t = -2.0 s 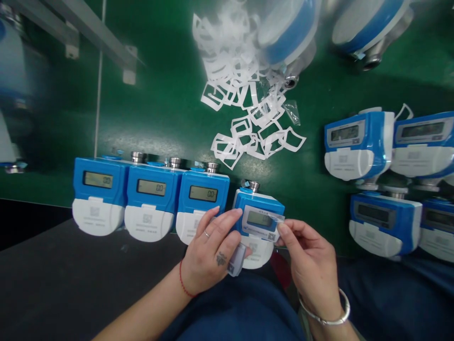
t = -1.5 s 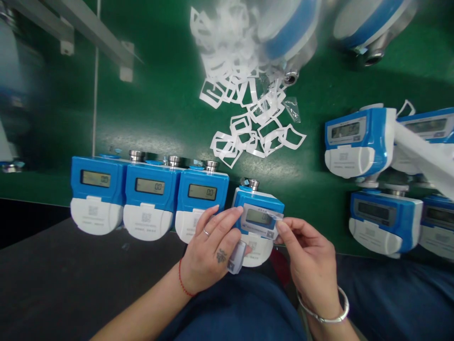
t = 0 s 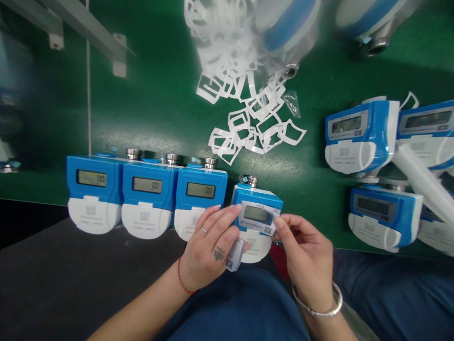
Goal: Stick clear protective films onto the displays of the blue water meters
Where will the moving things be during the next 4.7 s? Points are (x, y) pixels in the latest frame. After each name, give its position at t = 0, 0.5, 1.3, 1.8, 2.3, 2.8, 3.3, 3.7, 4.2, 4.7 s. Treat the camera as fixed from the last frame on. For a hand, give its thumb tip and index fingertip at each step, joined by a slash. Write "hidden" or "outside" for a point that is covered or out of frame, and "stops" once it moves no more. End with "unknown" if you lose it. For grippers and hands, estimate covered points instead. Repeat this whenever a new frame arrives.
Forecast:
blue and white water meter: (255, 220) (255, 220) (255, 220) (255, 220) (255, 220) (255, 220) (255, 220) (255, 220) (255, 220) (250, 228)
stack of protective films: (235, 254) (238, 253) (236, 252) (236, 253) (236, 261) (230, 263) outside (214, 330) (230, 312) (230, 255)
left hand: (245, 240)/(241, 236) (241, 237)/(243, 236) (245, 239)/(243, 235) (246, 240)/(243, 236) (246, 246)/(242, 240) (245, 256)/(238, 245) (240, 332)/(245, 332) (243, 329)/(239, 338) (230, 298)/(238, 292) (225, 259)/(232, 250)
right hand: (275, 220)/(274, 224) (275, 221)/(274, 224) (273, 216)/(276, 226) (267, 214)/(284, 217) (267, 214)/(273, 198) (264, 226)/(260, 229) (267, 325)/(256, 318) (265, 337)/(250, 318) (265, 135)/(289, 91) (270, 218)/(266, 189)

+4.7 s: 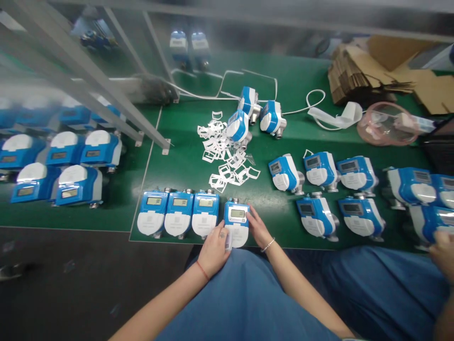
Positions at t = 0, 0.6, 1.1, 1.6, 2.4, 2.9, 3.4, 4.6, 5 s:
blue and white water meter: (237, 222) (270, 201) (273, 196) stops
stack of protective films: (228, 240) (257, 217) (244, 222) (224, 231) (187, 248) (182, 247) (181, 255) (174, 247) (173, 238)
clear film with white border: (238, 214) (274, 195) (275, 187) stops
left hand: (226, 243)/(229, 235) (264, 220)/(263, 218) (248, 212)/(254, 215) (228, 223)/(233, 218) (202, 242)/(209, 228) (197, 242)/(208, 231) (194, 248)/(209, 235) (165, 241)/(196, 233) (157, 222)/(182, 222)
right hand: (245, 213)/(245, 204) (271, 202)/(274, 196) (276, 199)/(277, 194) unknown

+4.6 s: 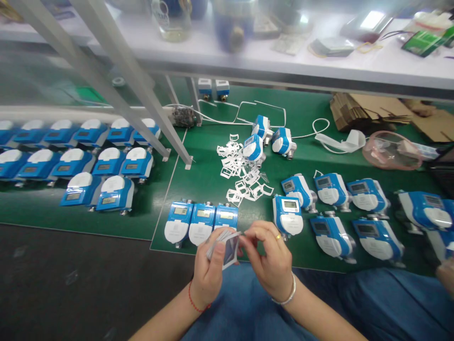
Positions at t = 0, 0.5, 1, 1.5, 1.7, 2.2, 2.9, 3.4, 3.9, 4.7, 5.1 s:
blue and white water meter: (226, 222) (226, 222) (226, 222) (226, 222) (226, 222) (226, 222) (232, 230) (235, 226) stops
stack of protective films: (226, 247) (216, 243) (210, 243) (190, 226) (211, 240) (227, 243) (243, 260) (220, 228) stops
clear film with white border: hidden hidden hidden (197, 227) (216, 236) (232, 238) (234, 204) (241, 228) (239, 230) stops
white backing frame: hidden (222, 247) (215, 252) (236, 202) hidden hidden hidden hidden hidden hidden hidden
left hand: (222, 241)/(239, 238) (206, 227)/(219, 230) (204, 233)/(212, 232) (189, 221)/(195, 218) (215, 240)/(209, 229) (235, 244)/(230, 236) (240, 251)/(243, 254) (224, 224)/(225, 224) stops
right hand: (248, 236)/(245, 238) (225, 274)/(221, 277) (228, 249)/(221, 253) (246, 198)/(246, 196) (249, 195)/(251, 190) (234, 240)/(236, 247) (240, 205)/(242, 208) (248, 228)/(250, 233) (246, 231)/(247, 235) stops

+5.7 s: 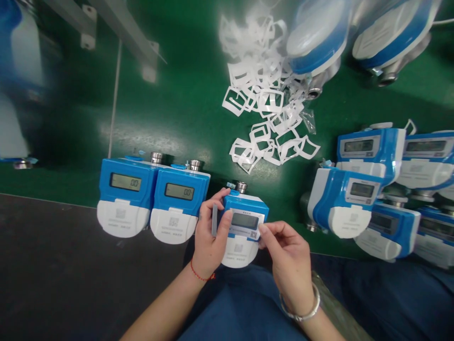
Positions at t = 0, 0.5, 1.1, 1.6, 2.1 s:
stack of protective films: (214, 221) (215, 220) (210, 224) (209, 239) (209, 239)
left hand: (228, 214)/(224, 212) (228, 213)/(224, 211) (221, 216)/(223, 214) (231, 238)/(218, 231) (230, 238)/(218, 231)

